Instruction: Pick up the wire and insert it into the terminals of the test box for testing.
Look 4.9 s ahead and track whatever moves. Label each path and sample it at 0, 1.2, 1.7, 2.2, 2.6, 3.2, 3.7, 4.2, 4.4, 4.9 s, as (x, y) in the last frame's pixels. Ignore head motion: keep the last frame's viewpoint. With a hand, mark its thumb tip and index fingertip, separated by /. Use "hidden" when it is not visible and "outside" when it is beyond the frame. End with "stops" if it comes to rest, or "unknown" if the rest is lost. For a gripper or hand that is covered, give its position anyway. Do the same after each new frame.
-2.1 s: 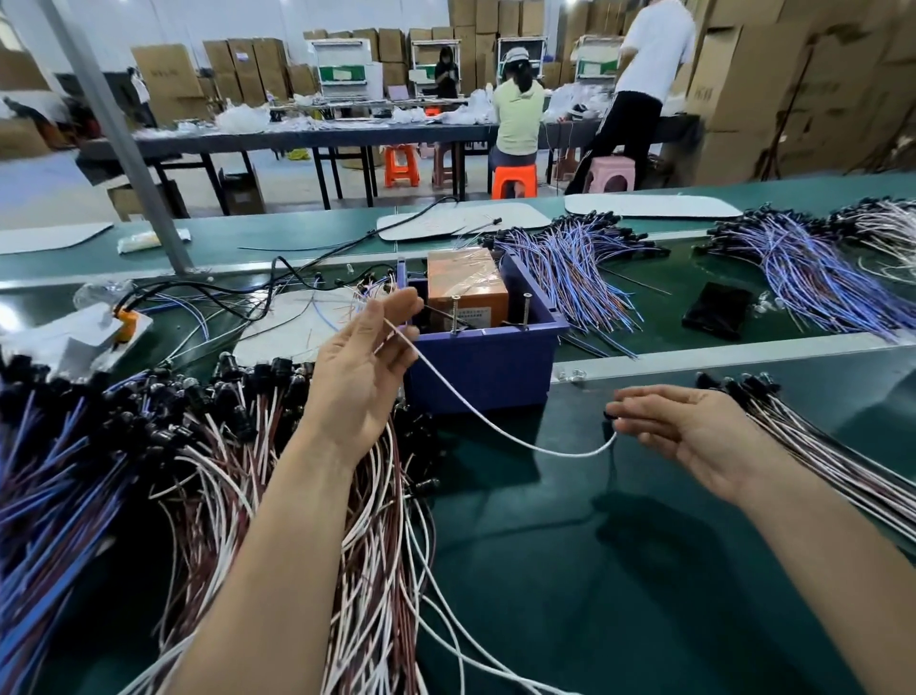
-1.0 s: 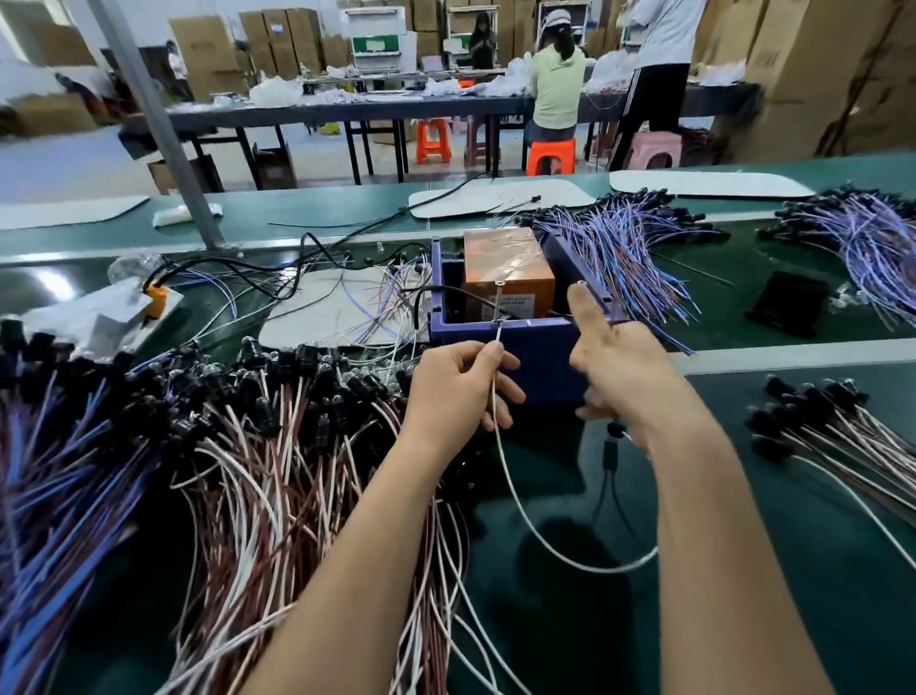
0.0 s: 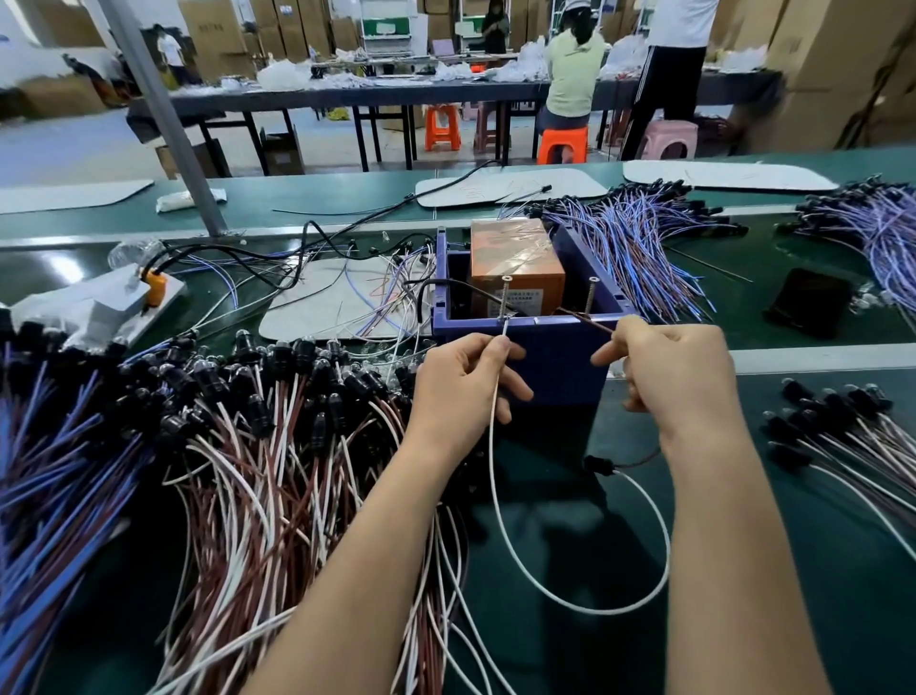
white and brown wire with black bulb socket: (613, 612) (625, 617) (626, 616) (623, 619) (618, 619) (597, 609) (593, 607) (593, 608) (593, 607) (580, 632)
left hand: (501, 336)/(522, 358) (507, 341)/(530, 363) (500, 337)/(523, 355) (496, 336)/(520, 360) (503, 336)/(532, 356) (500, 335)/(530, 354) (503, 338)/(531, 356) (504, 338)/(531, 357) (505, 337)/(532, 357) (555, 397)/(582, 415)
right hand: (618, 329)/(587, 353) (611, 320)/(603, 341) (641, 311)/(633, 321) (631, 324)/(623, 336) (623, 326)/(613, 337) (605, 339)/(596, 353) (604, 337)/(596, 350) (603, 337)/(594, 352) (604, 336)/(595, 349) (580, 332)/(553, 379)

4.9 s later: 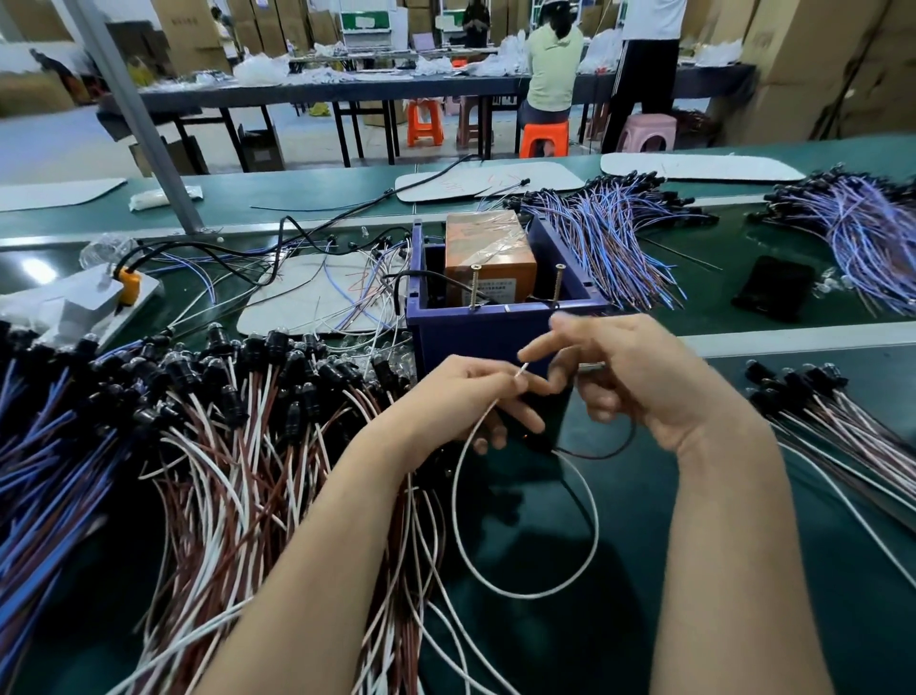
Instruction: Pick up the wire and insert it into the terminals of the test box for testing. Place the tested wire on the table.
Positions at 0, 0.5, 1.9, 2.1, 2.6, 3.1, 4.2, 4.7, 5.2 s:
white and brown wire with black bulb socket: (541, 595) (535, 610) (825, 489) outside outside outside hidden hidden hidden
white and brown wire with black bulb socket: hidden hidden hidden hidden hidden hidden (572, 444) (655, 367) (646, 478)
left hand: (526, 381)/(552, 397) (526, 369)/(559, 439) (747, 425)/(775, 402) (773, 359)/(767, 366) (796, 438)/(796, 428) (458, 432)/(459, 386) (500, 507)/(523, 506) (515, 360)/(527, 322) (492, 332)/(520, 339)
right hand: (546, 317)/(521, 363) (545, 487)/(577, 463) (751, 424)/(750, 430) (911, 425)/(874, 421) outside (635, 602)/(623, 564) (711, 351)/(718, 354) (841, 381)/(855, 387) (617, 492)/(598, 476)

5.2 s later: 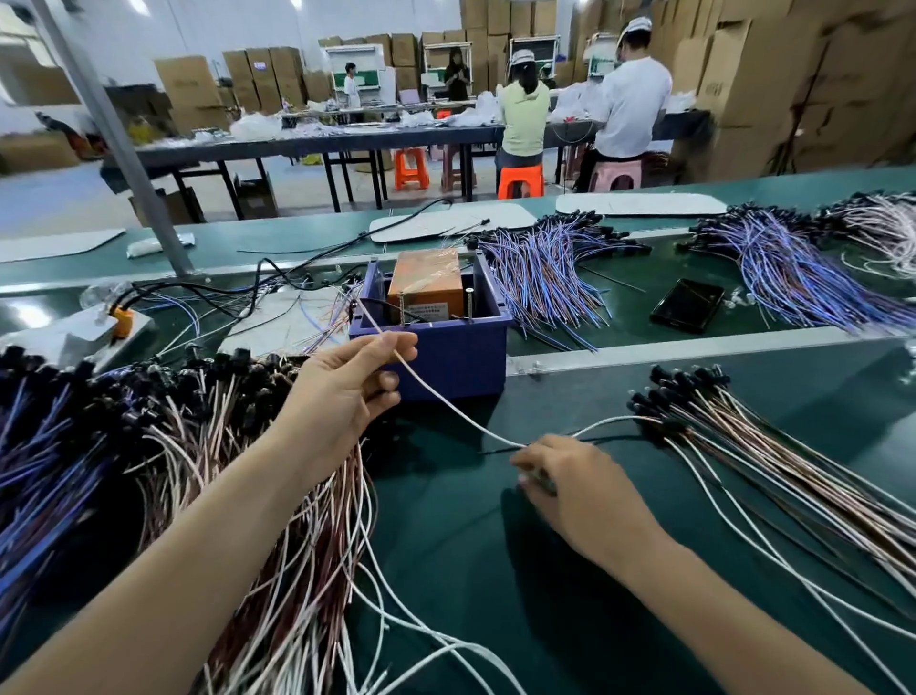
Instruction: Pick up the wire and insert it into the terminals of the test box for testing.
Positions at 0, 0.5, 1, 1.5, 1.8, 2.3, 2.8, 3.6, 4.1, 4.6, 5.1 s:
white and brown wire with black bulb socket: (515, 444) (518, 399) (516, 390) (474, 454) (475, 476) (451, 468) (455, 469) (448, 470) (446, 475) (618, 578) (672, 599)
left hand: (396, 338)/(418, 342) (395, 365)/(416, 374) (417, 375)/(435, 386) (398, 351)/(419, 359) (419, 348)/(435, 366) (408, 348)/(420, 375) (409, 348)/(423, 375) (410, 347)/(424, 374) (417, 344)/(429, 376) (486, 335)/(531, 445) (582, 496)/(602, 486)
right hand: (519, 471)/(508, 460) (514, 423)/(518, 395) (536, 408)/(535, 403) (533, 431)/(532, 436) (517, 374)/(490, 377) (478, 326)/(470, 335) (485, 329)/(476, 335) (475, 322)/(470, 330) (484, 304)/(480, 315) (621, 441)/(625, 471) (614, 449)/(622, 451)

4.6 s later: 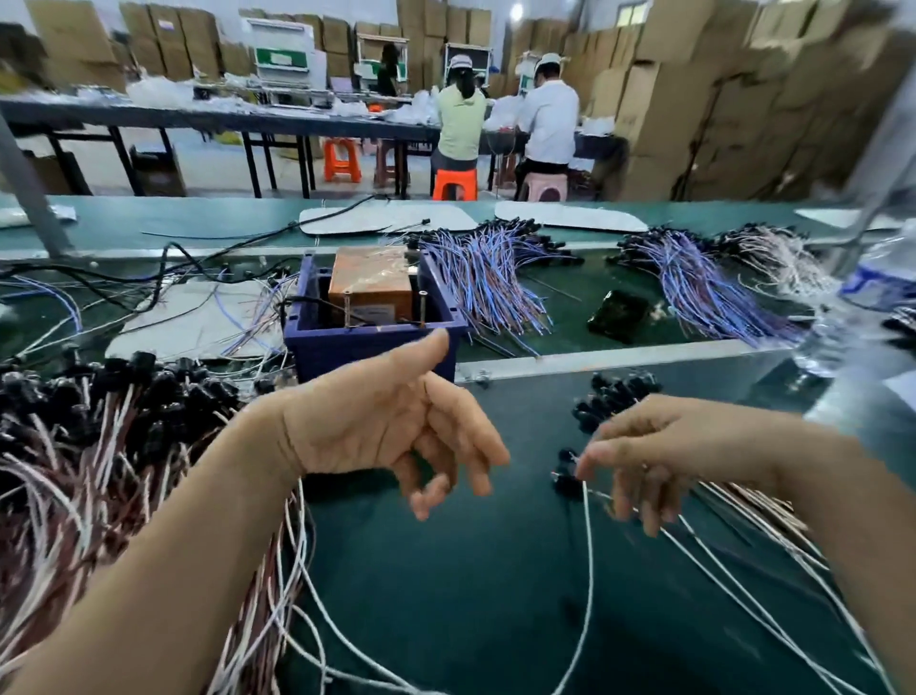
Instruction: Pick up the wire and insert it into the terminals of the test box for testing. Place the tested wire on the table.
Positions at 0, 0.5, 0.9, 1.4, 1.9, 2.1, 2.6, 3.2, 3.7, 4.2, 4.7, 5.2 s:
white and brown wire with black bulb socket: (588, 602) (627, 610) (641, 646) (811, 637) (821, 619) (811, 618) hidden hidden hidden hidden hidden hidden
white and brown wire with black bulb socket: hidden hidden hidden hidden hidden hidden hidden (313, 578) (319, 578) (436, 473) (505, 420) (511, 446)
left hand: (461, 347)/(503, 467) (537, 509)/(555, 498) (568, 486)/(565, 467) (621, 446)/(643, 435) (600, 415)/(616, 410) (593, 420)/(623, 389) (317, 479)/(322, 422) (263, 441)/(307, 395) (315, 474)/(334, 386) (370, 505)/(379, 520) (450, 486)/(456, 512) (283, 334)/(329, 327)
right hand: (581, 454)/(582, 483) (563, 458)/(569, 460) (569, 477)/(562, 472) (719, 535)/(673, 482) (770, 556)/(732, 532) (708, 514)/(688, 490) (408, 458)/(415, 465) (297, 467)/(302, 448) (324, 447)/(327, 437) (602, 371)/(613, 366) (672, 417)/(661, 399) (611, 437)/(602, 441)

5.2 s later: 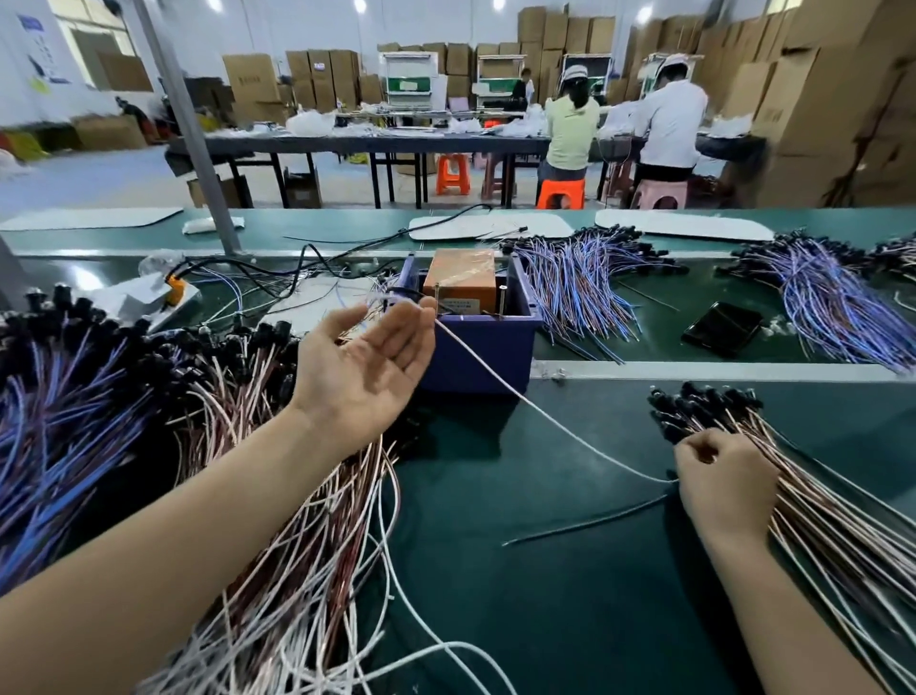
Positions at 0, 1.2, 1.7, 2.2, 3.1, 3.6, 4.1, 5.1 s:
white and brown wire with black bulb socket: (572, 434) (518, 484) (489, 502) (484, 508) (483, 507) (482, 507) (483, 512) (658, 593)
left hand: (381, 309)/(416, 305) (453, 330)/(452, 361) (436, 324)/(439, 362) (436, 320)/(439, 360) (436, 321)/(441, 357) (437, 321)/(444, 357) (437, 321)/(440, 357) (641, 590)/(661, 576)
right hand: (689, 447)/(678, 450) (548, 316)/(537, 324) (506, 308)/(503, 325) (521, 327)/(513, 327) (505, 320)/(494, 328) (511, 319)/(501, 325) (509, 323)/(498, 329) (640, 454)/(625, 453)

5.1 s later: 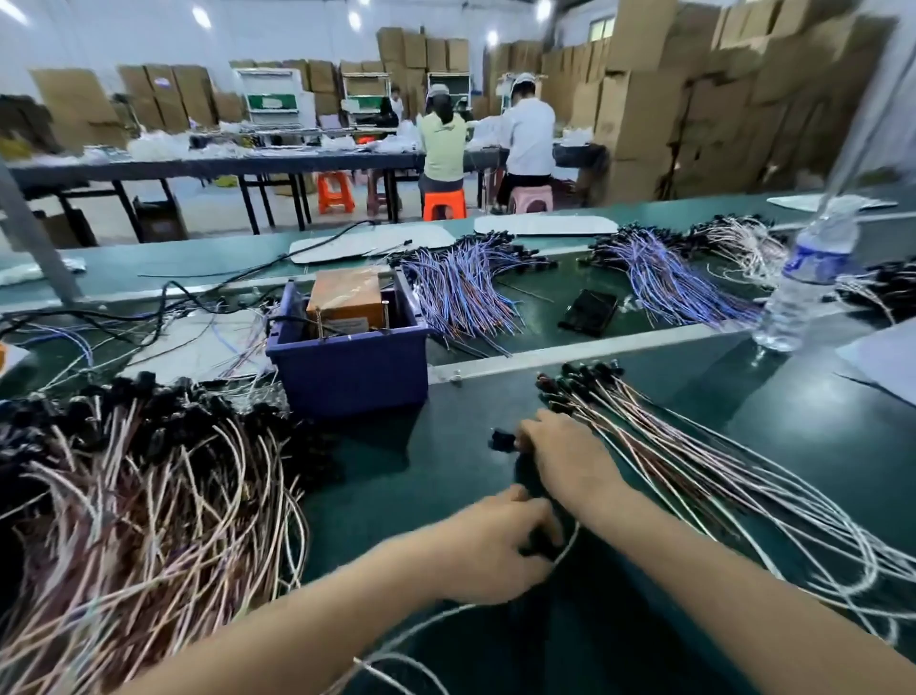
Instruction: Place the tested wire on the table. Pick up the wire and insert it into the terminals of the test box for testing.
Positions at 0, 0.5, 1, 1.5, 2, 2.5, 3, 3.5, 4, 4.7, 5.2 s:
white and brown wire with black bulb socket: (563, 553) (687, 565) hidden hidden hidden hidden hidden hidden hidden hidden hidden
white and brown wire with black bulb socket: hidden hidden (304, 578) (375, 444) (390, 354) (286, 390) (325, 327) (363, 373) (416, 410) stops
left hand: (545, 554)/(561, 537) (475, 531)/(519, 507) (321, 475)/(329, 447) (355, 471)/(353, 470) (334, 358)/(365, 351) (310, 296)/(323, 303) (182, 276)/(214, 265) (190, 289)/(207, 275) (331, 358)/(337, 369) (331, 349)/(342, 365) (338, 345)/(357, 356)
right hand: (533, 435)/(521, 436) (600, 433)/(575, 422) (336, 482)/(327, 469) (441, 363)/(439, 367) (516, 343)/(512, 340) (307, 373)/(304, 365) (335, 340)/(332, 348) (407, 391)/(404, 403) (416, 353)/(404, 353) (401, 339)/(392, 350) (399, 339)/(388, 354)

